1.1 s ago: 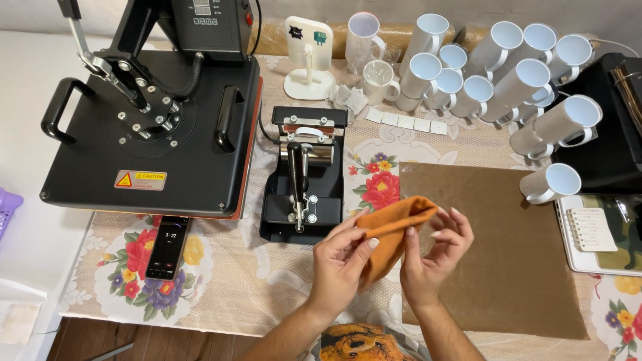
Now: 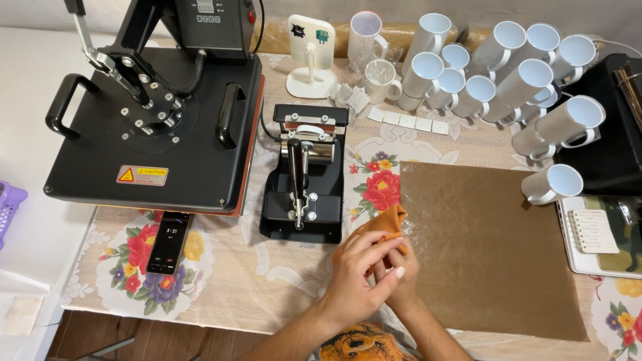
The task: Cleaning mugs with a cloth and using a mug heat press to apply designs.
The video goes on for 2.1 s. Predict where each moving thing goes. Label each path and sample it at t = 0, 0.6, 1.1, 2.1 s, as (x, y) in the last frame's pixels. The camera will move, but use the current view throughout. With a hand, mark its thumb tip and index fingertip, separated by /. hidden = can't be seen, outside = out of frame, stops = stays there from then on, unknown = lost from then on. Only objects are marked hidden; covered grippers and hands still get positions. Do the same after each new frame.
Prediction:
orange cloth: (384, 229) (360, 204) (343, 205) (341, 199)
left hand: (398, 270)/(402, 239) (389, 264)/(379, 224) (391, 257)/(382, 234) (372, 250)/(368, 241)
right hand: (376, 249)/(379, 237) (367, 201)/(372, 194) (342, 213)/(342, 191) (350, 183)/(360, 185)

